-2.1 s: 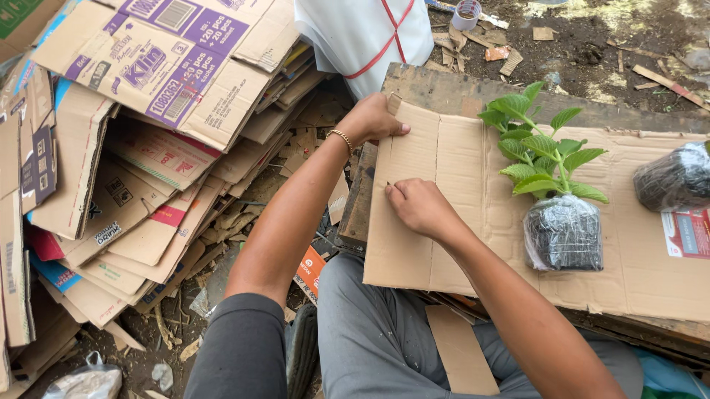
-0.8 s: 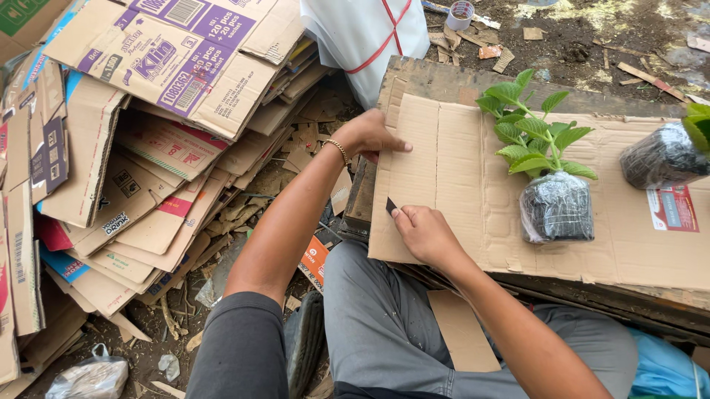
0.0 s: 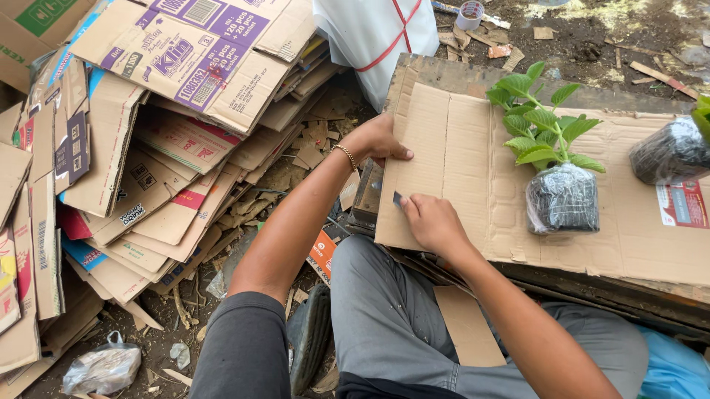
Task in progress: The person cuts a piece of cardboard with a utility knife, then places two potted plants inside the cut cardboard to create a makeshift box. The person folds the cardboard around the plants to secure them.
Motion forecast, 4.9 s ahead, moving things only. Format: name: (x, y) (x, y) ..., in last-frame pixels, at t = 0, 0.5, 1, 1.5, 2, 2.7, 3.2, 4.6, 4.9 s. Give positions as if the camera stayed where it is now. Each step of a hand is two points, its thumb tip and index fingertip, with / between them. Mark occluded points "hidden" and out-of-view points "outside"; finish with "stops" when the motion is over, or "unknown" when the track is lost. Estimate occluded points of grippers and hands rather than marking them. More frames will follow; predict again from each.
large cardboard sheet: (577, 186) (580, 188) (576, 188) (583, 190) (592, 186) (590, 178) (628, 193) stops
utility knife blade: (398, 199) (400, 196) (399, 199) (401, 216) (396, 235) (372, 320) (480, 287) (621, 243) (605, 239)
narrow cardboard strip: hidden hidden hidden hidden hidden (387, 164) (336, 199) (494, 338) (488, 323)
left hand: (411, 157)/(399, 142) (412, 153)/(395, 140) (413, 162)/(394, 151) (415, 159)/(392, 146) (413, 157)/(395, 143) (413, 157)/(394, 151) (354, 202)/(351, 216) (453, 321)/(486, 303) (435, 260)/(418, 247)
right hand: (402, 198)/(410, 213) (402, 202)/(410, 216) (401, 200)/(408, 215) (406, 221)/(414, 238) (401, 245)/(410, 262) (379, 324)/(389, 331) (501, 314)/(499, 334) (654, 262)/(662, 282) (506, 279)/(515, 255)

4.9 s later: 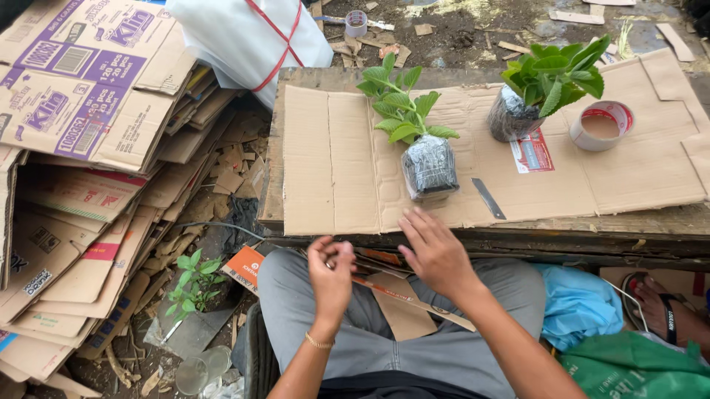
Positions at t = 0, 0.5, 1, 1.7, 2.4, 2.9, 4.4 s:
large cardboard sheet: (494, 153) (502, 150) (506, 151) (534, 146) (528, 148) (520, 142) (510, 139)
light green plant in wrapped pot: (422, 140) (422, 140) (423, 147) (402, 155) (392, 152) (390, 157) (385, 154)
darker green plant in wrapped pot: (532, 98) (532, 98) (532, 98) (532, 98) (532, 98) (513, 78) (432, 132)
left hand: (346, 245)/(332, 237) (352, 221)/(351, 216) (367, 217)/(370, 217) (375, 205)/(367, 174) (391, 200)/(371, 200) (390, 207)/(375, 210) (388, 199)/(377, 199)
right hand: (406, 246)/(408, 223) (426, 240)/(429, 227) (417, 174)/(453, 155) (387, 192)/(430, 175) (518, 143)/(551, 116) (499, 114)/(511, 83) (467, 120)/(447, 100)

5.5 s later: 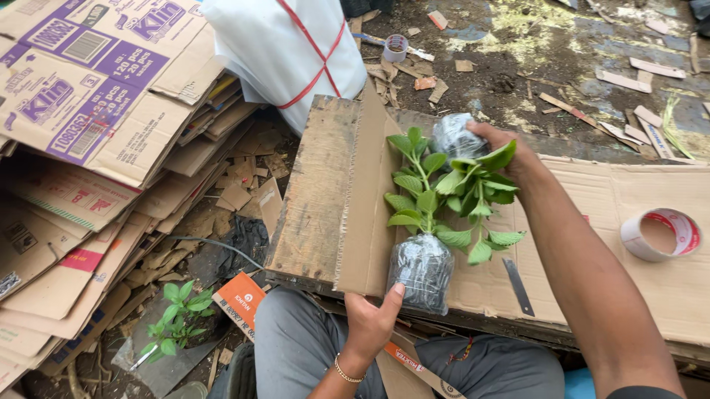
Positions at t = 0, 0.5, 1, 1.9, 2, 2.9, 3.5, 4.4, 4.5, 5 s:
large cardboard sheet: (544, 238) (523, 233) stops
light green plant in wrapped pot: (422, 235) (438, 235) (429, 234) (376, 271) (373, 269) (355, 273) (343, 273) (317, 278) (319, 275) (317, 286)
darker green plant in wrapped pot: (468, 168) (517, 171) (499, 191) (430, 168) (433, 169) (433, 180) (401, 154) (434, 171) stops
left hand: (402, 286)/(385, 262) (356, 291)/(320, 278) (446, 273)/(395, 204) (403, 318)/(348, 265) (401, 320)/(347, 265) (383, 321)/(313, 261) (370, 321)/(301, 266) (349, 330)/(276, 268) (347, 331)/(274, 269) (351, 340)/(284, 274)
right hand: (471, 124)/(461, 133) (531, 138)/(505, 142) (517, 150)/(489, 150) (442, 130)/(440, 123) (441, 133)/(440, 125) (461, 150)/(468, 129) (418, 117)/(436, 108) (427, 131)/(436, 113) (422, 136)/(432, 113) (421, 139)/(430, 116)

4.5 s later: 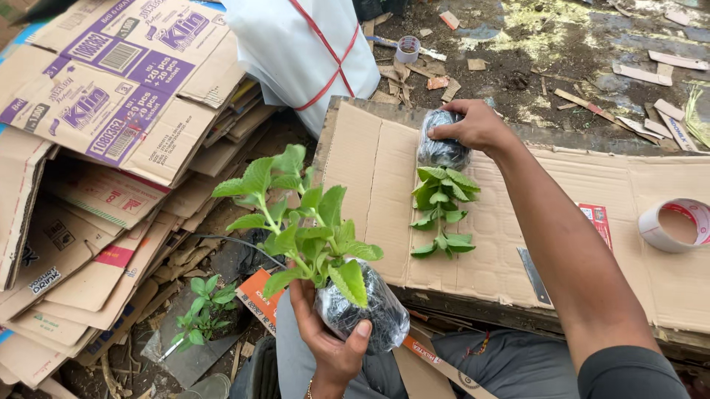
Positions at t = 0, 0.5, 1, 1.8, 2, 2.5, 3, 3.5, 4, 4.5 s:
light green plant in wrapped pot: (336, 266) (335, 276) (330, 276) (397, 270) (442, 275) (449, 312) (358, 294) (418, 239) (441, 229) (440, 232)
darker green plant in wrapped pot: (443, 170) (447, 171) (453, 165) (450, 151) stops
left hand: (364, 320)/(293, 263) (367, 329)/(302, 268) (365, 333)/(300, 272) (403, 338)/(344, 239) (353, 262)/(369, 227) (384, 206)/(437, 220) (279, 210)/(366, 203) (381, 144)/(432, 153) (426, 144)/(465, 149) (435, 150)/(467, 155)
right hand: (432, 137)/(441, 115) (431, 139)/(439, 117) (435, 135)/(447, 110) (413, 351)/(417, 274) (494, 361)/(431, 298) outside/(432, 335) (363, 360)/(395, 306) (423, 304)/(437, 271) (438, 291)/(463, 264) (430, 296)/(455, 267)

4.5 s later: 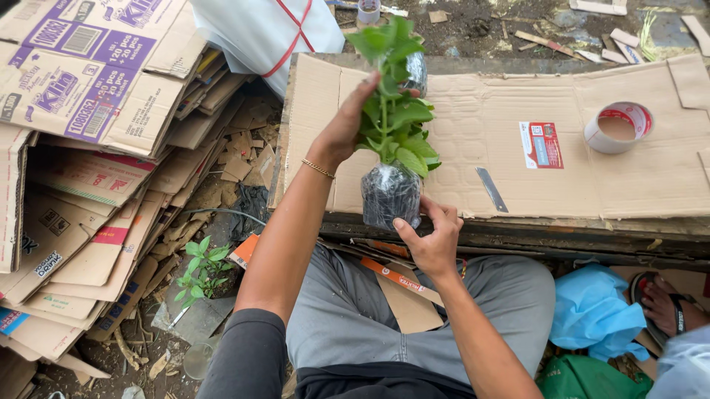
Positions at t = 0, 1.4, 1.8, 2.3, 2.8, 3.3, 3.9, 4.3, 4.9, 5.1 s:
large cardboard sheet: (499, 142) (491, 153) (506, 156) (514, 140) (515, 150) (507, 149) (506, 146) (511, 146) stops
light green plant in wrapped pot: (392, 158) (401, 160) (391, 173) (384, 160) (385, 163) (391, 161) stops
darker green plant in wrapped pot: (415, 83) (415, 83) (415, 83) (415, 83) (415, 83) (385, 59) (394, 62) (393, 68) stops
left hand: (371, 76)/(408, 83) (322, 195)/(320, 190) (366, 212)/(347, 180) (409, 212)/(341, 186) (406, 215)/(348, 182) (409, 215)/(350, 182) (407, 214)/(351, 181) (411, 215)/(354, 181) stops
right hand: (395, 225)/(417, 197) (376, 217)/(431, 182) (368, 228)/(423, 197) (407, 241)/(429, 189) (428, 48)/(422, 49) (399, 49)/(399, 52) (409, 41)/(409, 53) (394, 121)/(384, 94) (445, 68)/(425, 62) (430, 99)/(425, 107)

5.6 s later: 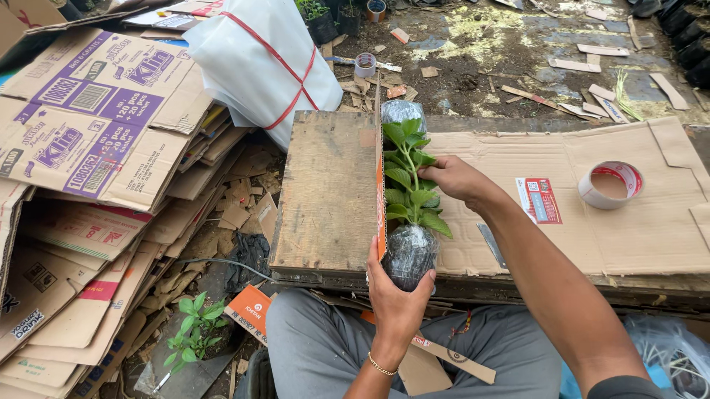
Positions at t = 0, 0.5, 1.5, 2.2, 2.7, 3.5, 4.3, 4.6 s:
large cardboard sheet: (521, 202) (522, 203) (523, 200) (533, 213) (531, 215) (521, 210) (534, 202) (525, 196)
light green plant in wrapped pot: (410, 224) (412, 222) (419, 223) (413, 220) (425, 218) (418, 208) stops
left hand: (432, 274)/(373, 236) (433, 275)/(374, 237) (435, 276)/(376, 238) (429, 267)/(370, 238) (397, 259)/(387, 227) (401, 248)/(378, 201) (410, 231)/(382, 203) (407, 233)/(378, 207)
right hand: (421, 171)/(414, 175) (428, 169)/(419, 167) (444, 170)/(437, 166) (437, 278)/(439, 255) (431, 249)/(444, 225) (426, 237)/(433, 216) (432, 234)/(444, 215) (463, 145)/(465, 139)

